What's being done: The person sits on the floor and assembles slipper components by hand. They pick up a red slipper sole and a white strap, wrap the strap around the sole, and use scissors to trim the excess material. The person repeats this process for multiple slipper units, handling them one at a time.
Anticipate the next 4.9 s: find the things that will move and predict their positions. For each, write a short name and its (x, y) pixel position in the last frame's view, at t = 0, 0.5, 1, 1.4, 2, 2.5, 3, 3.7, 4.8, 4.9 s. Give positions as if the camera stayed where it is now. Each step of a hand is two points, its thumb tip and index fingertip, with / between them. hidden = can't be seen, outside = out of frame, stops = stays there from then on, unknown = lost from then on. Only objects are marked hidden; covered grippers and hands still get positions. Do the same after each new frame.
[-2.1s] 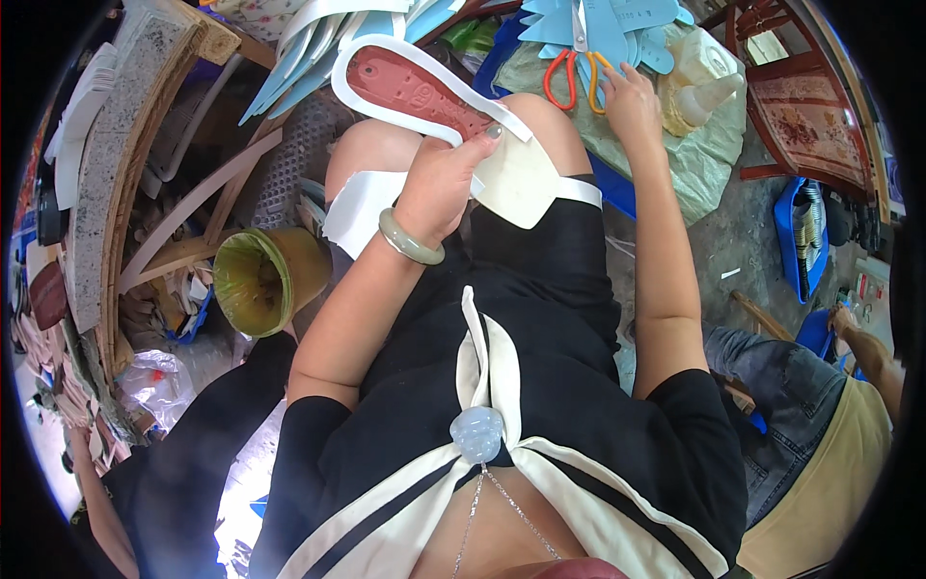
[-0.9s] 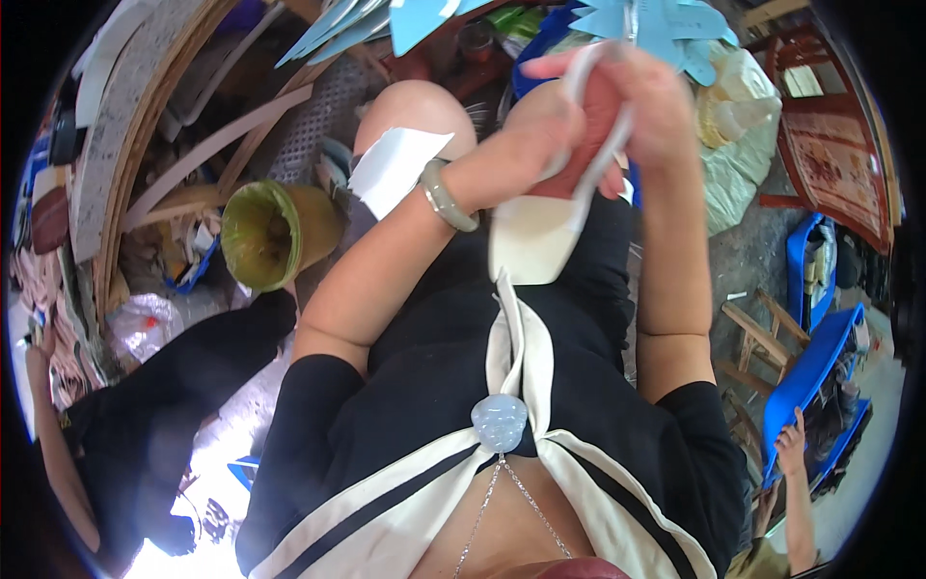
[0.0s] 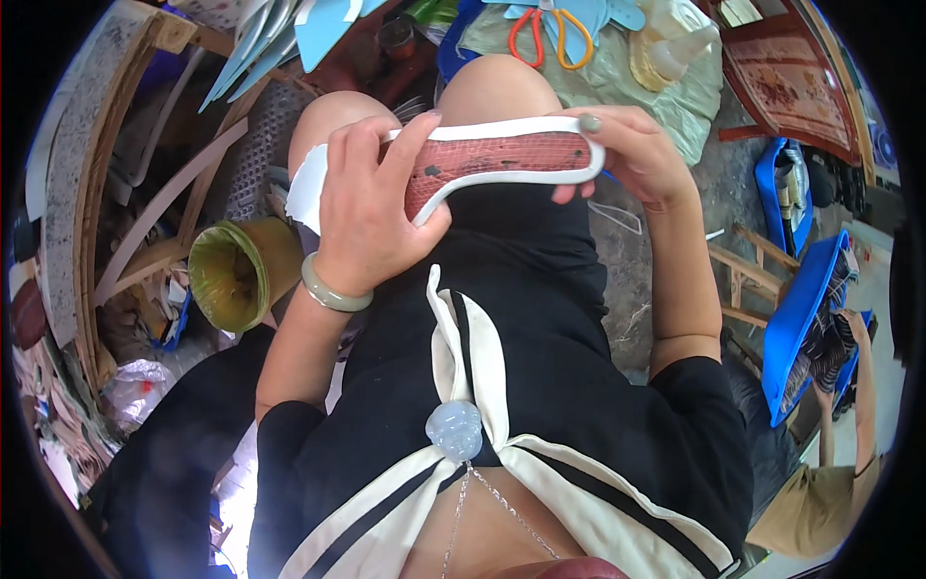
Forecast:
red slipper sole with cream toe: (470, 159) (527, 225) (531, 209) stops
red slipper sole with cream toe: (28, 308) (28, 308) (28, 308) (28, 308) hidden hidden outside (269, 74) (136, 184) (124, 188)
long white edging strip: (557, 143) (557, 143) (479, 149) (439, 154) (599, 11) (611, 17) (685, 71) (435, 147) (396, 137) (401, 127)
thin pale rubber band: hidden hidden hidden hidden hidden hidden hidden (419, 167) (334, 159) (357, 138)
left hand: (427, 193)/(440, 119) (500, 256)/(519, 187) (344, 179)/(339, 148) unknown
right hand: (584, 116)/(548, 135) (556, 231)/(536, 199) (540, 157)/(532, 142) (469, 141)/(443, 134) outside outside outside (436, 105)/(421, 106) (415, 145)/(393, 88) (405, 147)/(394, 126)

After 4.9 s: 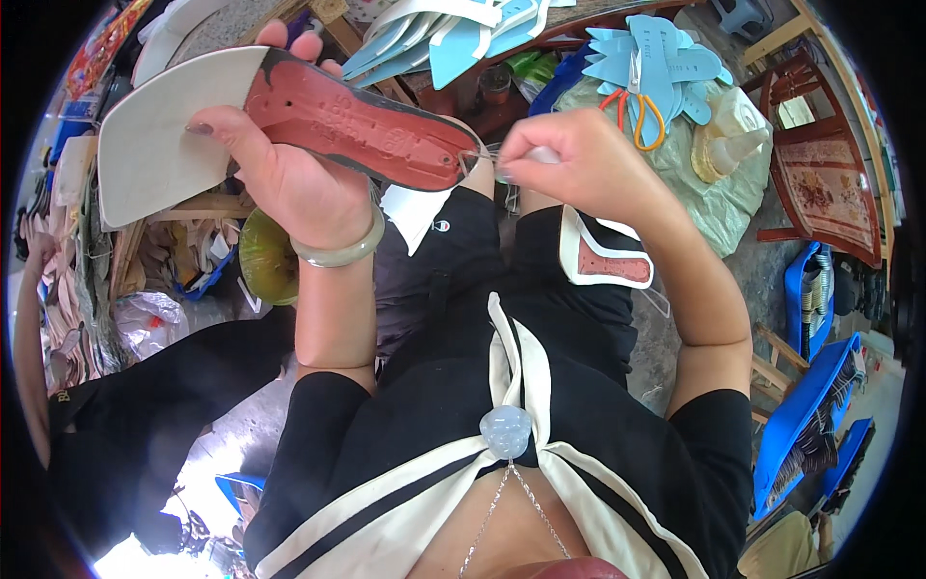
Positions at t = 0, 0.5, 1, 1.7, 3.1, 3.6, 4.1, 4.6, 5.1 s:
red slipper sole with cream toe: (289, 104) (356, 108) (497, 135) (520, 111) (524, 123) (447, 106) (437, 102) (483, 120) (470, 107)
long white edging strip: (546, 156) (683, 312) (735, 325) (583, 110) (574, 157) (512, 109) (509, 151) (525, 187) (512, 187)
left hand: (185, 136)/(253, 43) (263, 79)/(332, 24) (489, 75)/(530, 95) (487, 43)/(523, 47) (498, 62)/(549, 47) (363, 60)/(454, 28) (362, 68)/(457, 40) (439, 20)/(504, 30) (458, 139)/(522, 118)
right hand: (521, 176)/(513, 158) (730, 313)/(723, 306) (774, 292)/(773, 275) (597, 78)/(586, 65) (553, 95)/(549, 86) (531, 121)/(514, 117) (517, 141)/(495, 138) (495, 112)/(495, 113) (511, 66)/(503, 59)

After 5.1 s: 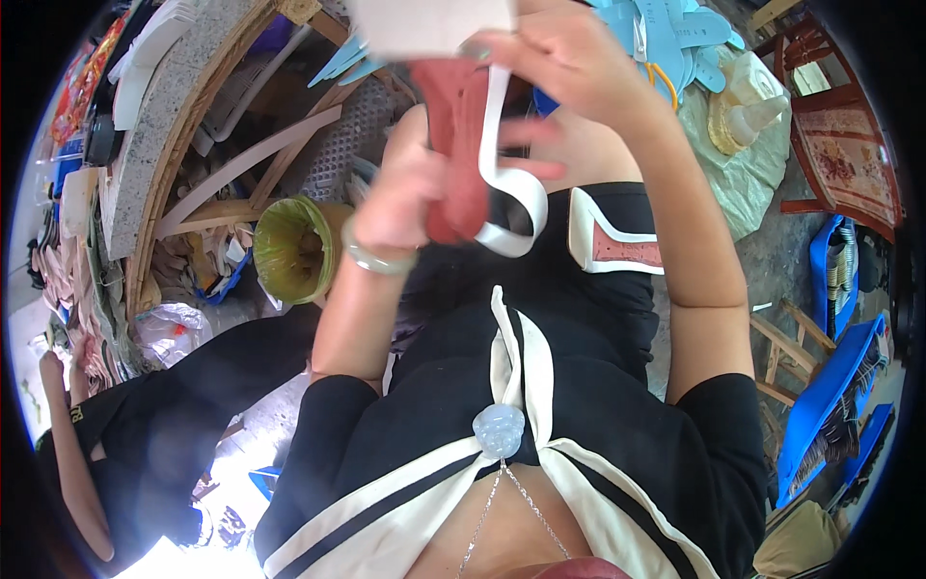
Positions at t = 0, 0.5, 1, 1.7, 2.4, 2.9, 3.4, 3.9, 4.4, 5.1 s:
red slipper sole with cream toe: (451, 94) (342, 87) (297, 116) (468, 94) (465, 139) (443, 134) (451, 147) (446, 166) (425, 140) (412, 148)
long white edging strip: (506, 177) (475, 104) (461, 153) (483, 72) outside (350, 21) (337, 28) (334, 37) (281, 47) (254, 54)
left hand: (426, 137)/(511, 100) (394, 72)/(420, 57) (317, 111)/(366, 75) (471, 125)/(502, 92) (461, 50)/(495, 50) (382, 58)/(431, 31) (433, 66)/(433, 61) (415, 80)/(430, 73) (424, 112)/(450, 100) (397, 117)/(430, 106)
right hand: (490, 43)/(485, 37) (531, 99)/(515, 83) (499, 163)/(486, 146) (481, 33)/(472, 27) (537, 28)/(522, 5) (474, 111)/(473, 88) (512, 139)/(499, 118) (486, 161)/(485, 138) (513, 110)/(499, 105) (516, 102)/(499, 114)

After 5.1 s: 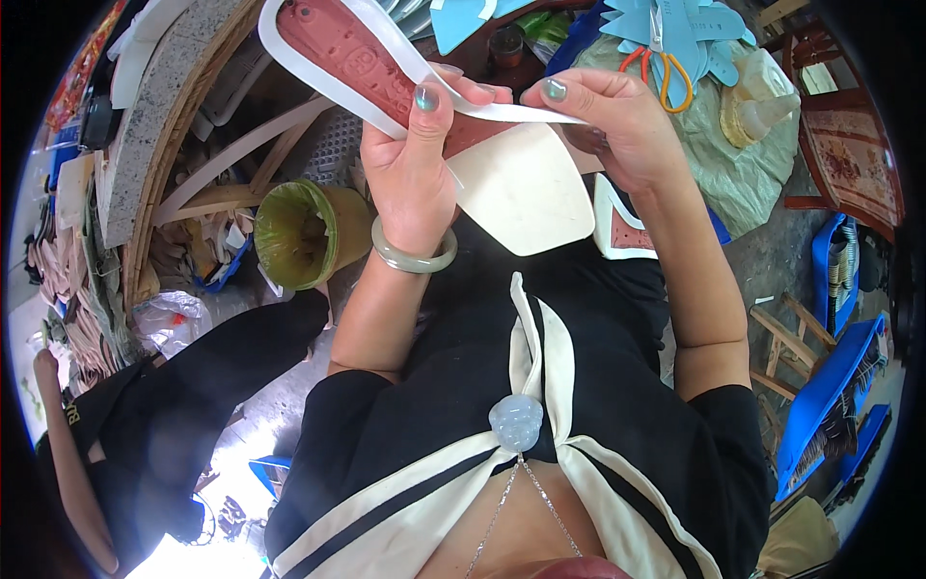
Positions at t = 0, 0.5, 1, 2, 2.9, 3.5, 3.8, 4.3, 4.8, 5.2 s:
red slipper sole with cream toe: (441, 123) (447, 121) (486, 124) (468, 96) (421, 91) (552, 202) (573, 227) (401, 128) (423, 112) (421, 101)
long white edging strip: (271, 22) (302, 26) (505, 60) (478, 54) (295, 3) (679, 324) (691, 346) (225, 110) (262, 19) (317, 9)
scissors with red and orange handles: (657, 55) (657, 55) (657, 55) (657, 55) (653, 53) (669, 187) (599, 177) (640, 206) (749, 184) outside
left hand: (428, 90)/(461, 81) (456, 94)/(468, 86) (506, 105)/(514, 102) (499, 138)/(513, 87) (480, 118)/(485, 82) (521, 146)/(497, 95) (539, 173)/(539, 130) (487, 153)/(479, 97) (479, 135)/(495, 91) (470, 135)/(474, 102)
right hand: (546, 83)/(525, 95) (538, 120)/(536, 122) (526, 139)/(537, 143) (563, 115)/(559, 106) (638, 85)/(665, 57) (654, 247)/(659, 145) (592, 246)/(598, 185) (623, 255)/(625, 187) (737, 196)/(746, 167) outside

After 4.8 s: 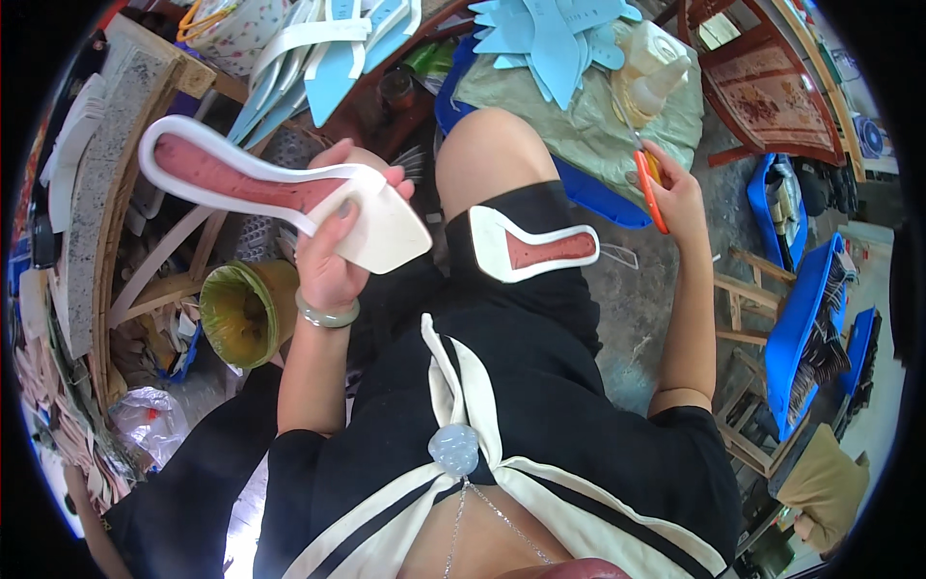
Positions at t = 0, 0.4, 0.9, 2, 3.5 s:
red slipper sole with cream toe: (297, 195) (301, 179) (322, 146) (386, 150) (427, 50)
long white edging strip: (148, 145) (198, 114) (312, 107) outside (454, 62)
scissors with red and orange handles: (644, 162) outside hidden outside outside
white scalloped toe cover piece: (303, 247) (303, 247) (303, 247) hidden (325, 239)
left hand: (346, 205)/(359, 155) (348, 201)/(349, 167) (356, 165)/(363, 143) (260, 178)/(391, 115) (314, 237)/(303, 222)
right hand: (638, 176)/(642, 145) (433, 1)/outside (377, 131)/(383, 152) (401, 170)/(402, 202) (425, 102)/(414, 61)

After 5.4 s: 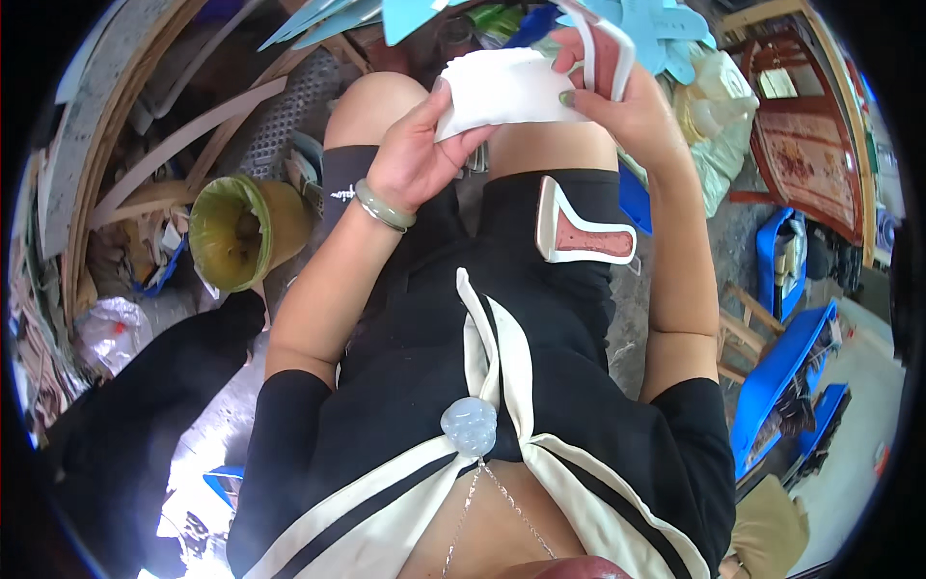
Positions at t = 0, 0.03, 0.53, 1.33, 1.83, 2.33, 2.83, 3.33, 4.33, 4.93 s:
red slipper sole with cream toe: (603, 51) (619, 55) (637, 97) (603, 140) (576, 133) (607, 142) (575, 139) (537, 124) (624, 174) (557, 135)
long white edging strip: (625, 65) (640, 70) (607, 115) (537, 211) (517, 202) (537, 213) (516, 208) (493, 193) (547, 230) (505, 205)
white scalloped toe cover piece: (502, 90) (503, 89) (486, 74) (514, 53) (541, 71) (523, 66) (535, 78) (526, 83) (523, 54) (508, 85)
white scalloped toe cover piece: (563, 93) (563, 93) (577, 148) hidden hidden hidden hidden hidden hidden hidden
left hand: (441, 83)/(480, 74) (440, 84)/(476, 74) (438, 76)/(475, 55) (446, 10)/outside (460, 29)/outside (453, 22)/outside (460, 26)/outside (412, 41)/(533, 15) (420, 20)/(543, 1) (426, 22)/outside
right hand: (579, 97)/(565, 38) (588, 97)/(577, 36) (621, 151)/(625, 123) (521, 219)/(596, 160) (515, 207)/(577, 163) (523, 206)/(589, 166) (515, 206)/(577, 161) (508, 208)/(565, 170) (524, 206)/(573, 153) (510, 201)/(562, 156)

